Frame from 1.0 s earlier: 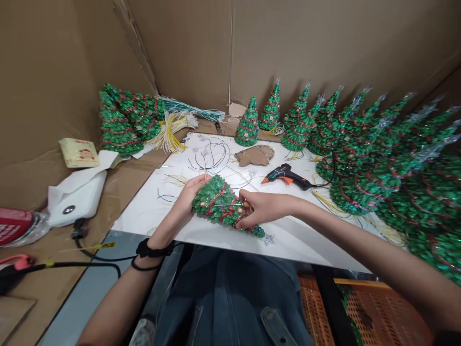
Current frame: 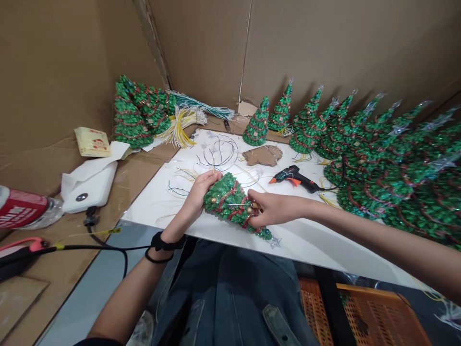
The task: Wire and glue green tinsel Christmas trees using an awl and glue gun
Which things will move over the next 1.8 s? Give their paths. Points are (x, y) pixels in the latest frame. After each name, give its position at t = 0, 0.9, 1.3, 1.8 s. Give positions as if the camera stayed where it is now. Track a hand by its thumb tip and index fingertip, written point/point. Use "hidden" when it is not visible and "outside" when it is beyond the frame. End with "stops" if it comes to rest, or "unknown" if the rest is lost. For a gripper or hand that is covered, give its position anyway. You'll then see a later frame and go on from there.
wooden-handled awl: (252, 205) (350, 220) (313, 230) (322, 234)
left hand: (224, 176)/(222, 182) (183, 177)/(189, 175) (306, 246)/(308, 247) (298, 241)/(292, 258)
right hand: (251, 225)/(255, 209) (352, 206)/(319, 216) (322, 215)/(303, 233) (336, 223)/(305, 232)

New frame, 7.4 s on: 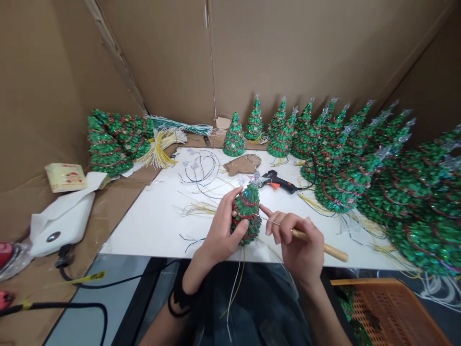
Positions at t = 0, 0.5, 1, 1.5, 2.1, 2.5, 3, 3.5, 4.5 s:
green tinsel Christmas tree with red garland and star: (246, 213) (246, 216) (247, 214) (248, 217) (254, 208) (253, 207) (248, 201) stops
wooden-handled awl: (297, 234) (291, 215) (290, 216) (305, 241) (309, 231) (310, 212) (289, 165) (285, 165) (270, 162)
left hand: (247, 220)/(242, 189) (247, 217)/(249, 189) (246, 215)/(247, 188) (253, 230)/(251, 190) (267, 211)/(261, 175) (267, 207)/(259, 173) (255, 194)/(248, 171) (255, 196)/(247, 172) (254, 199)/(248, 173)
right hand: (304, 217)/(288, 246) (290, 202)/(287, 213) (285, 203)/(282, 213) (306, 226)/(295, 249) (302, 211)/(295, 236) (295, 190)/(292, 205) (283, 161)/(277, 172) (277, 159)/(275, 171) (271, 147)/(267, 171)

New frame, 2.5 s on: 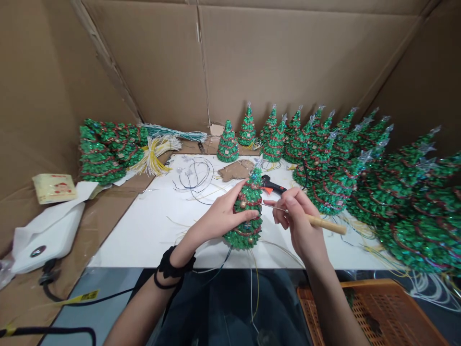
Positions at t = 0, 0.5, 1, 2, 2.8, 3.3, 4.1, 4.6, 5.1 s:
wooden-handled awl: (299, 216) (278, 172) (274, 171) (260, 168) (261, 174) (264, 176) (283, 186) (279, 187) (278, 187)
left hand: (260, 213)/(252, 179) (248, 200)/(241, 178) (248, 202)/(240, 178) (247, 205)/(241, 179) stops
right hand: (284, 195)/(283, 210) (272, 168)/(268, 179) (266, 166)/(266, 178) (260, 154)/(258, 177) (261, 157)/(267, 164) (264, 162)/(269, 171) (294, 176)/(291, 184) (288, 177)/(287, 185) (286, 176)/(286, 184)

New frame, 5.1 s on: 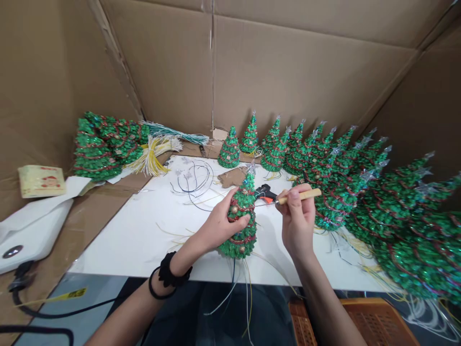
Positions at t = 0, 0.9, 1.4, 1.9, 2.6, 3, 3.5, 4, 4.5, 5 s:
wooden-handled awl: (284, 200) (285, 217) (280, 213) (280, 208) (276, 210) (272, 212) (268, 219) (274, 227) (276, 232) (276, 236)
left hand: (248, 216)/(240, 188) (245, 217)/(237, 188) (245, 217)/(237, 188) (247, 217)/(240, 189) (247, 218)/(239, 187) (247, 218)/(240, 188) (247, 219)/(239, 200) (240, 220)/(239, 218) (242, 222)/(239, 221) (237, 225)/(236, 227)
right hand: (294, 190)/(292, 197) (293, 216)/(289, 218) (289, 209)/(283, 212) (289, 201)/(286, 207) (285, 205)/(280, 212) (280, 206)/(273, 212) (278, 211)/(270, 215) (289, 224)/(278, 228) (291, 228)/(280, 232) (288, 233)/(278, 238)

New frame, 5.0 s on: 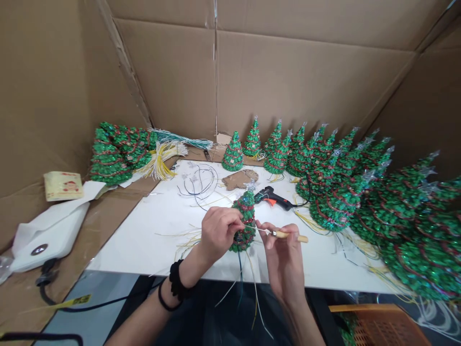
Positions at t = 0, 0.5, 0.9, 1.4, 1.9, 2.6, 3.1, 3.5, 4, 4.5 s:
green tinsel Christmas tree with red garland and star: (243, 221) (243, 221) (243, 221) (243, 221) (243, 221) (242, 221) (254, 241) (256, 246) (256, 246) (251, 243)
wooden-handled awl: (279, 235) (301, 246) (286, 249) (288, 253) (289, 252) (287, 241) (303, 227) (298, 217) (295, 207) (297, 225)
left hand: (242, 223)/(241, 225) (201, 201)/(204, 187) (216, 210)/(196, 177) (241, 242)/(214, 176) (241, 329)/(233, 192) (257, 233)/(241, 187) (266, 226)/(249, 211) (267, 234)/(253, 210) (268, 239)/(254, 213) (263, 233)/(250, 213)
right hand: (291, 232)/(282, 236) (315, 249)/(305, 248) (288, 247)/(279, 243) (288, 251)/(280, 247) (290, 251)/(282, 249) (292, 239)/(284, 237) (308, 222)/(296, 225) (314, 210)/(297, 216) (304, 195)/(291, 208) (305, 224)/(290, 224)

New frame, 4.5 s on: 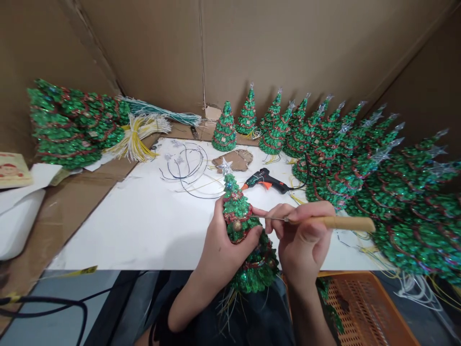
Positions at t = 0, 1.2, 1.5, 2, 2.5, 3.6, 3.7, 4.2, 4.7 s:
wooden-handled awl: (306, 222) (351, 247) (315, 232) (316, 225) (313, 227) (287, 207) (283, 207) (298, 214) (291, 200)
left hand: (257, 225)/(242, 202) (262, 230)/(238, 198) (262, 232)/(237, 198) (264, 233)/(238, 197) (265, 233)/(239, 196) (252, 225)/(237, 204) (252, 226)/(238, 204) (255, 228)/(238, 201) (256, 229)/(237, 198)
right hand: (318, 223)/(295, 220) (396, 259)/(344, 237) (341, 243)/(304, 228) (339, 230)/(303, 225) (332, 231)/(302, 229) (297, 196)/(284, 209) (301, 194)/(285, 206) (333, 208)/(297, 212) (319, 185)/(288, 197)

